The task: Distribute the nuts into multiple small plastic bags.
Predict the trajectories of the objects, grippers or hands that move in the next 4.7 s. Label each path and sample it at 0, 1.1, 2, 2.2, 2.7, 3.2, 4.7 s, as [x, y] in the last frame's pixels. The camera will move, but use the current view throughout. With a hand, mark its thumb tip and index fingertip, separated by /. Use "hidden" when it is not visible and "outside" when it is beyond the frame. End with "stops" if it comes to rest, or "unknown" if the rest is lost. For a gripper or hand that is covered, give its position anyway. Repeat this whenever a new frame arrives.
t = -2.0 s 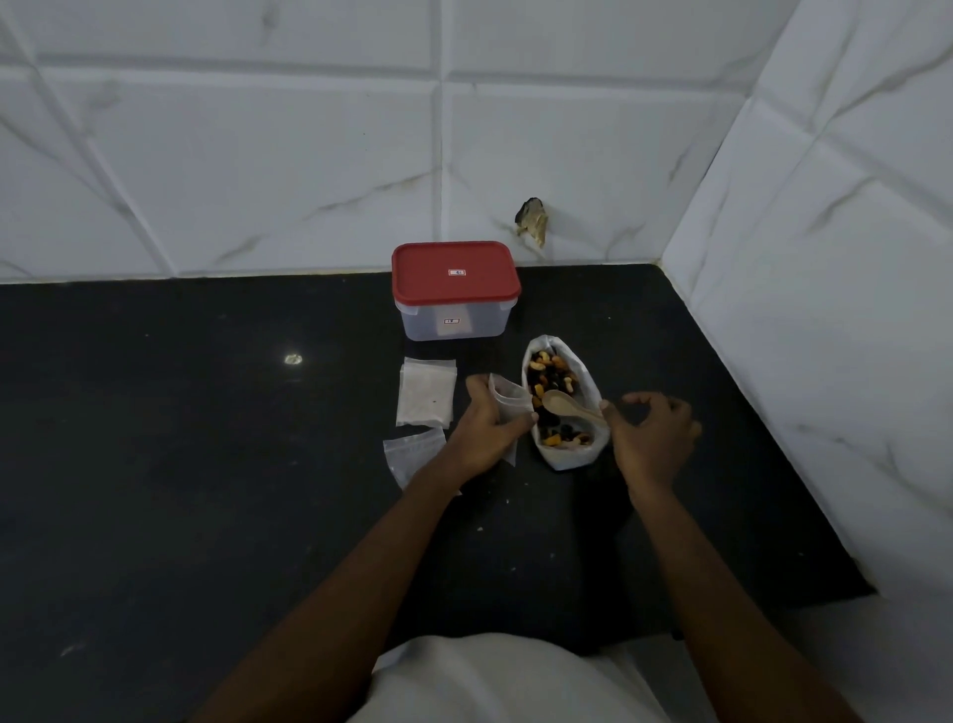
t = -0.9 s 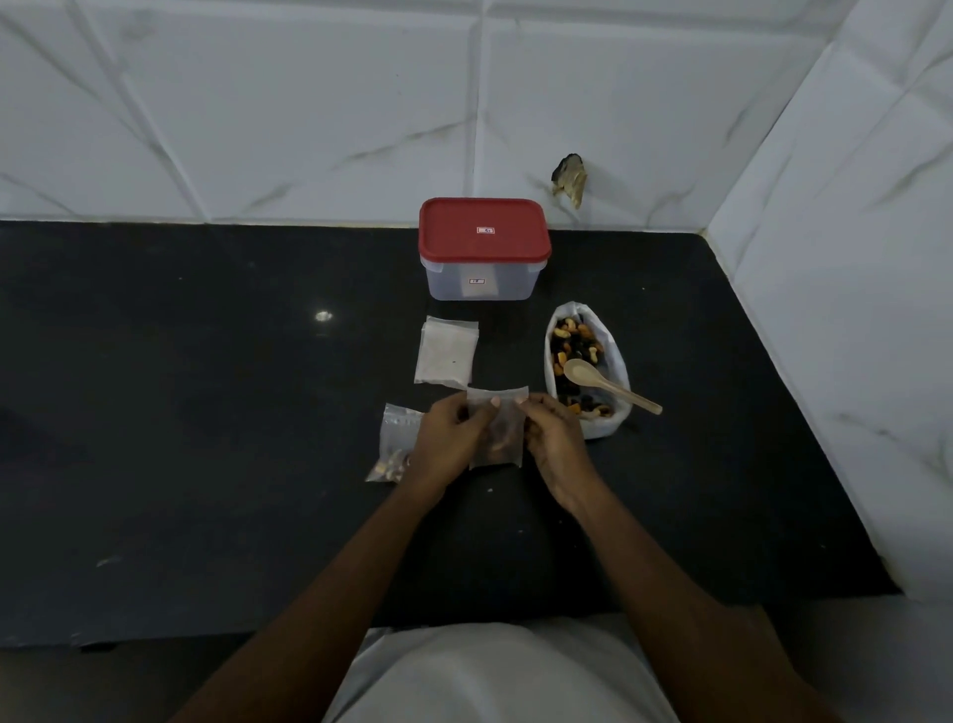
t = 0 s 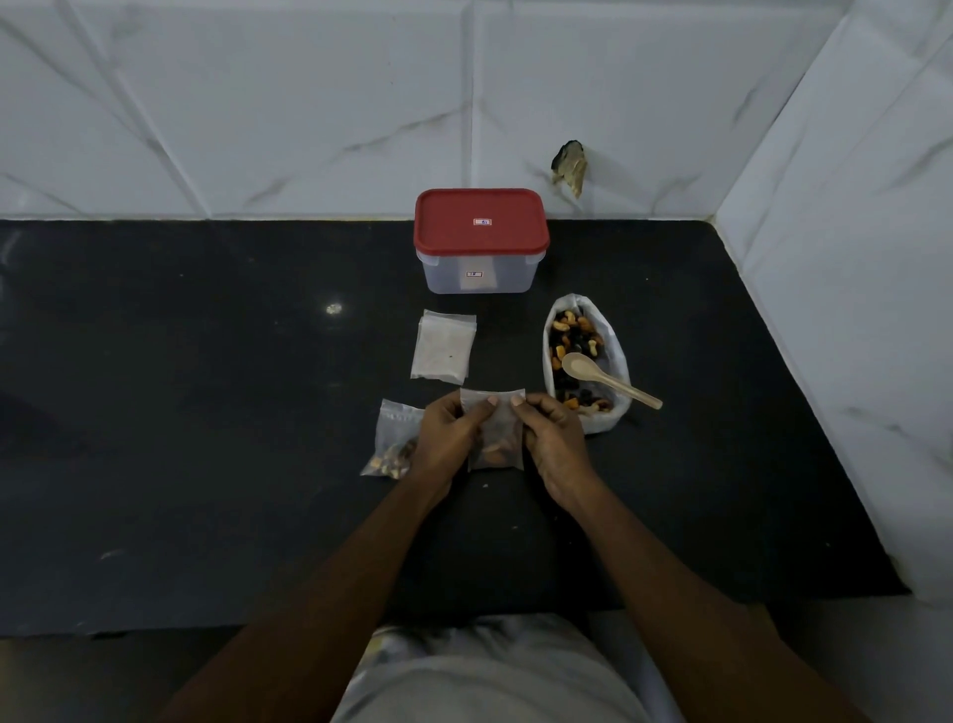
left hand: [494, 401]/[499, 398] [495, 403]/[497, 404] [483, 400]/[487, 397] [477, 400]/[478, 402] [475, 399]/[475, 399] [472, 401]/[472, 405] [465, 396]/[464, 399]
right hand: [509, 398]/[502, 402] [514, 398]/[506, 404] [516, 400]/[511, 400] [512, 399]/[507, 397] [516, 394]/[512, 398] [484, 406]/[483, 406] [508, 398]/[506, 396]

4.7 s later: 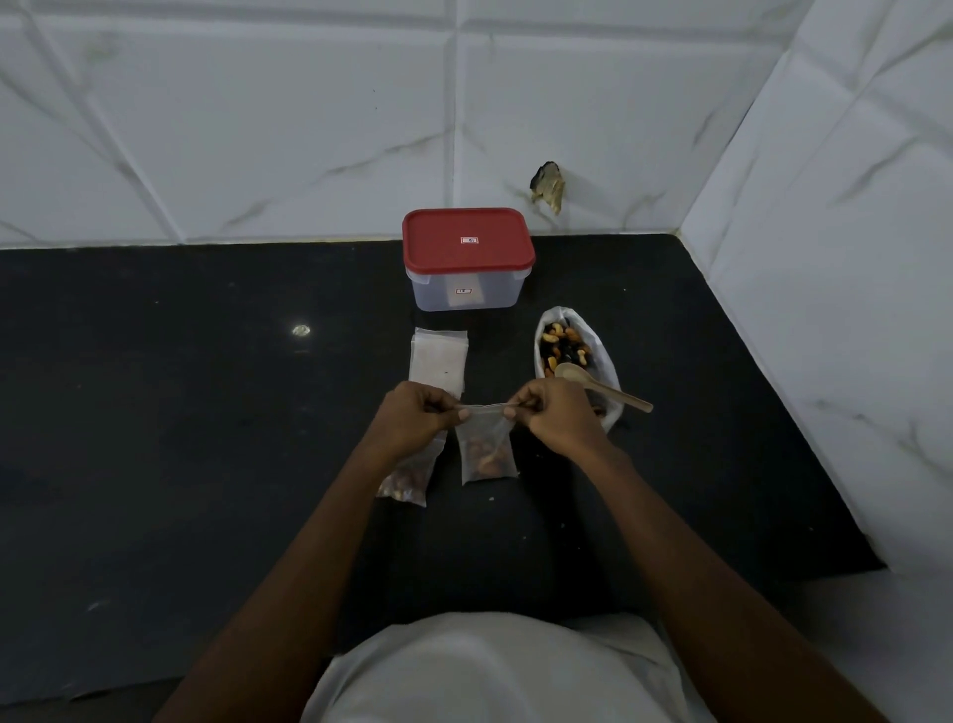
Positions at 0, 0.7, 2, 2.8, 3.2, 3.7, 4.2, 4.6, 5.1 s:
small clear zip bag: [438, 362] hidden [436, 353] [474, 343] [486, 357] [486, 363] [489, 354] [504, 360] [509, 359]
left hand: [467, 411]/[465, 414] [419, 430]/[410, 410] [415, 348]/[407, 342] [452, 350]/[448, 335] [458, 365]/[451, 348] [445, 359]/[454, 372] [464, 331]/[468, 344] [475, 370]/[474, 350] [474, 365]/[482, 343]
right hand: [508, 411]/[507, 409] [490, 440]/[493, 405] [455, 344]/[456, 326] [516, 331]/[507, 339] [524, 351]/[519, 355] [520, 373]/[515, 371] [526, 353]/[519, 348] [553, 352]/[548, 340] [559, 353]/[552, 336]

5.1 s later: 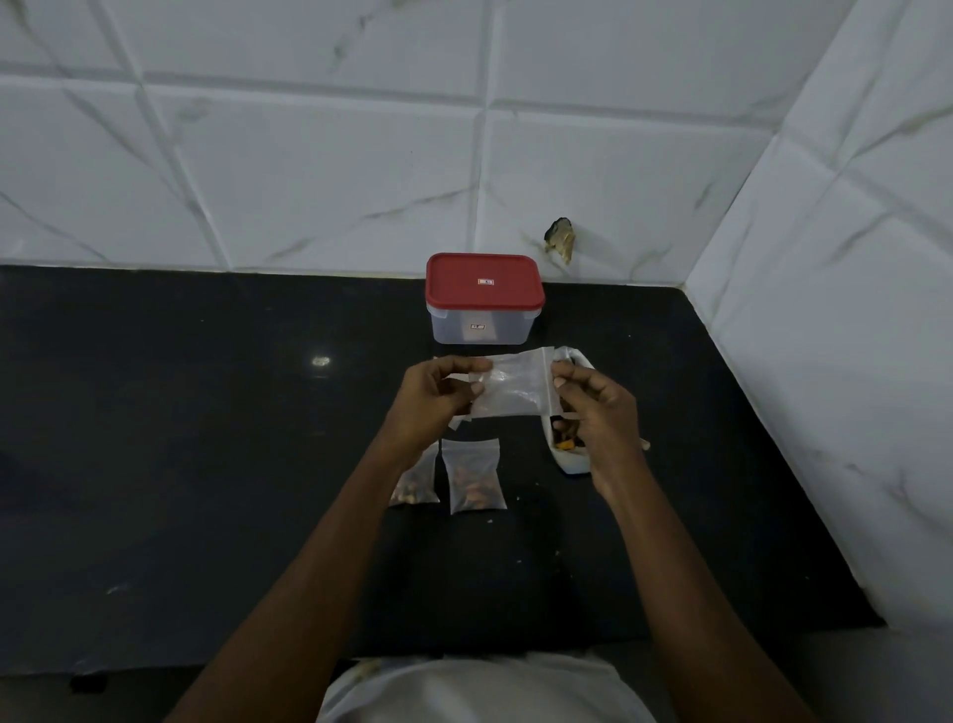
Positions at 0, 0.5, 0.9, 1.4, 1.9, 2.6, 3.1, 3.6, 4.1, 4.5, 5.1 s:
wooden spoon: [643, 444] [643, 444] [643, 444] [643, 444] [643, 444] [643, 444] [603, 414] [624, 380] [618, 377] [605, 384] [609, 394]
small clear zip bag: [514, 383] [510, 383] [504, 387] [465, 393] [471, 402] [495, 403] [512, 411] [532, 414] [542, 411] stops
left hand: [482, 387]/[490, 368] [475, 412]/[484, 362] [475, 378]/[471, 377] [456, 373]/[460, 382] [469, 377]/[471, 389] [510, 424]/[508, 383] [526, 436]/[521, 391] [541, 441]/[542, 404] [545, 433]/[552, 398] stops
right hand: [559, 381]/[554, 366] [555, 383]/[554, 372] [518, 385]/[536, 372] [483, 386]/[499, 368] [486, 386]/[483, 380] [531, 386]/[532, 389] [612, 421]/[615, 422] [635, 379]/[637, 385] [626, 376]/[631, 381] [612, 383]/[611, 394] [624, 392]/[621, 401]

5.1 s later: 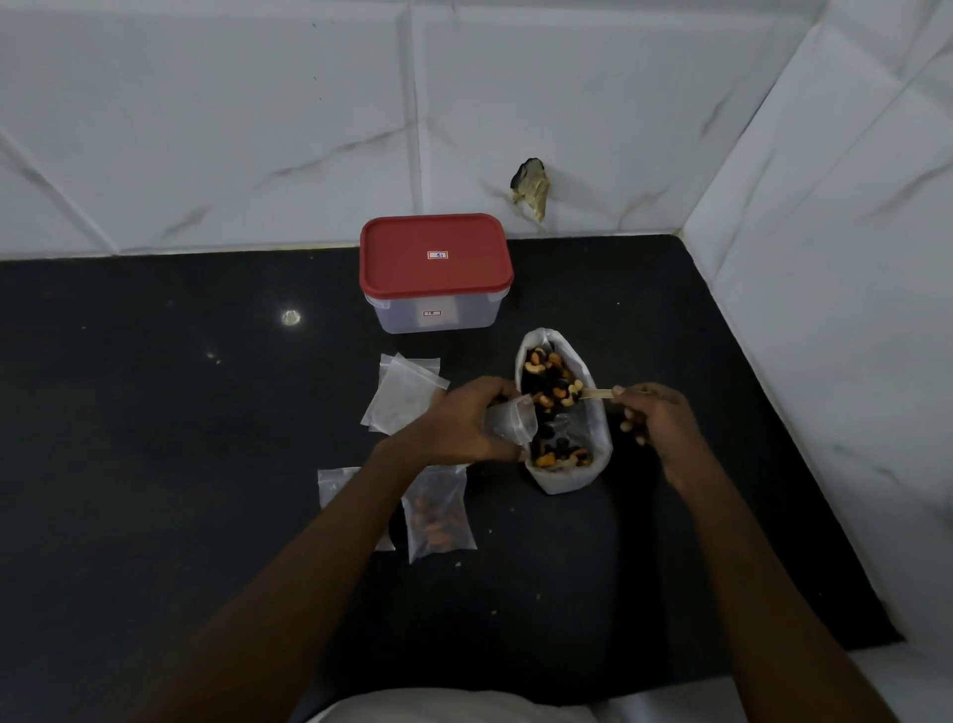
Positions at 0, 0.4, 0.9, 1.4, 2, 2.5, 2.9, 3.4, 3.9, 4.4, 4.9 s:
wooden spoon: [594, 394] [592, 405] [560, 454] [617, 406] [575, 412] [583, 422] [590, 418] [535, 443] [601, 424] [579, 437] [588, 433]
small clear zip bag: [512, 422] [510, 413] [512, 428] [506, 424] [515, 441] [513, 438] [508, 426] [500, 427] [507, 438] [515, 448] [509, 442]
left hand: [522, 453]/[522, 397] [528, 440]/[512, 384] [535, 452]/[517, 400] [517, 452]/[512, 409] [523, 476]/[525, 428] [522, 469]/[521, 422] [525, 455]/[511, 402] [522, 453]/[511, 408] [516, 470]/[514, 421] [524, 482]/[526, 430] [521, 469]/[515, 419]
right hand: [613, 390]/[609, 400] [617, 395]/[608, 406] [572, 430]/[558, 416] [635, 396]/[632, 409] [590, 404]/[587, 414] [602, 422]/[597, 429] [618, 415]/[609, 423] [551, 441]/[534, 425] [623, 420]/[616, 422] [597, 437]/[591, 437] [616, 437]/[609, 439]

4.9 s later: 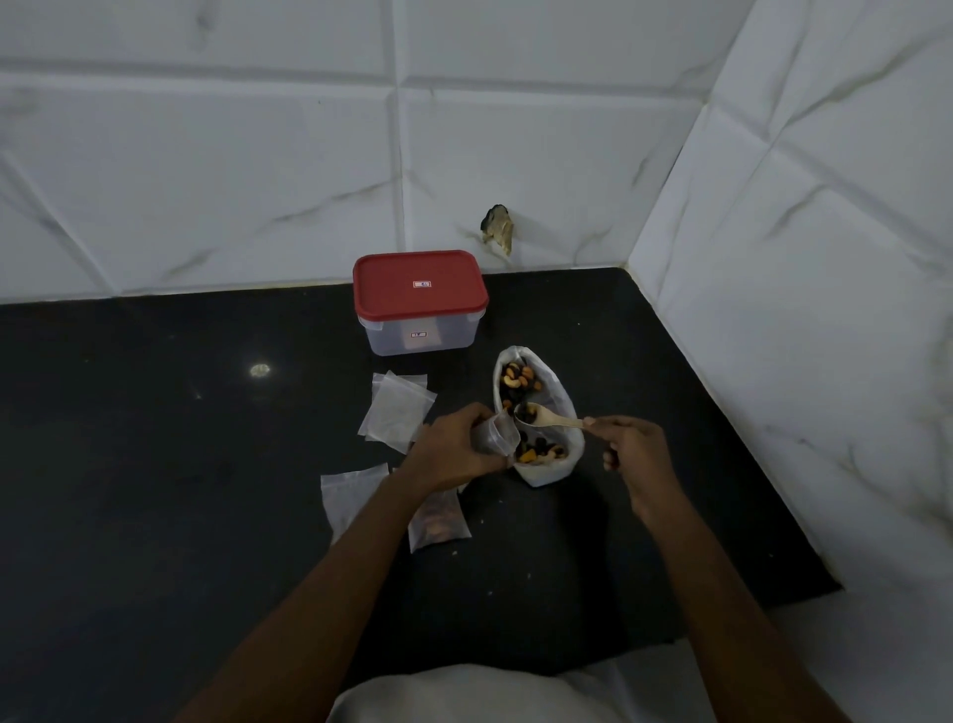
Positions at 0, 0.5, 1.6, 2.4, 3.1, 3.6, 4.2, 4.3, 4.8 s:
wooden spoon: [563, 422] [523, 441] [584, 509] stops
small clear zip bag: [496, 437] [486, 430] [461, 443] [461, 479] [477, 472] [499, 453] [504, 468] stops
left hand: [508, 459]/[499, 417] [508, 446]/[495, 415] [484, 477]/[448, 417] [453, 457]/[459, 452] [467, 441]/[469, 440] [475, 434]/[479, 430] [491, 452]/[494, 447] [489, 451]/[492, 446] [484, 453]/[485, 442]
right hand: [587, 424]/[581, 427] [548, 432]/[536, 416] [475, 441]/[473, 444] [488, 445]/[486, 446] [492, 438]/[491, 439] [515, 425]/[511, 427] [519, 439]/[513, 435] stops

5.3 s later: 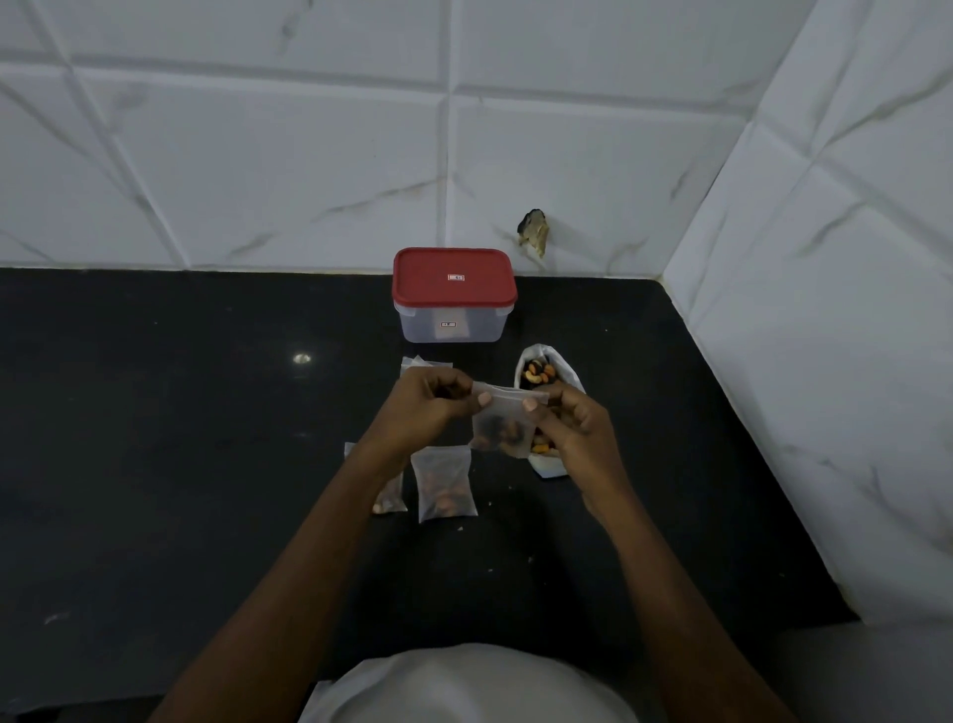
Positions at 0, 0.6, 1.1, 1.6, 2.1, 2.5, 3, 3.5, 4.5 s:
small clear zip bag: [505, 420] [483, 417] [479, 422] [479, 419] [482, 416] [485, 416] [493, 451] [503, 476] [482, 477]
left hand: [482, 396]/[485, 400] [467, 388]/[471, 392] [471, 397]/[473, 398] [469, 400]/[469, 402] [481, 400]/[482, 401] [476, 398]/[477, 399] [466, 422]/[474, 422] [476, 464]/[469, 449] [413, 395]/[401, 374]
right hand: [528, 401]/[523, 401] [493, 398]/[493, 397] [496, 403]/[494, 402] [505, 397]/[500, 394] [498, 395]/[494, 391] [512, 393]/[507, 396] [518, 423]/[507, 422] [532, 450]/[516, 462] [480, 390]/[476, 391]

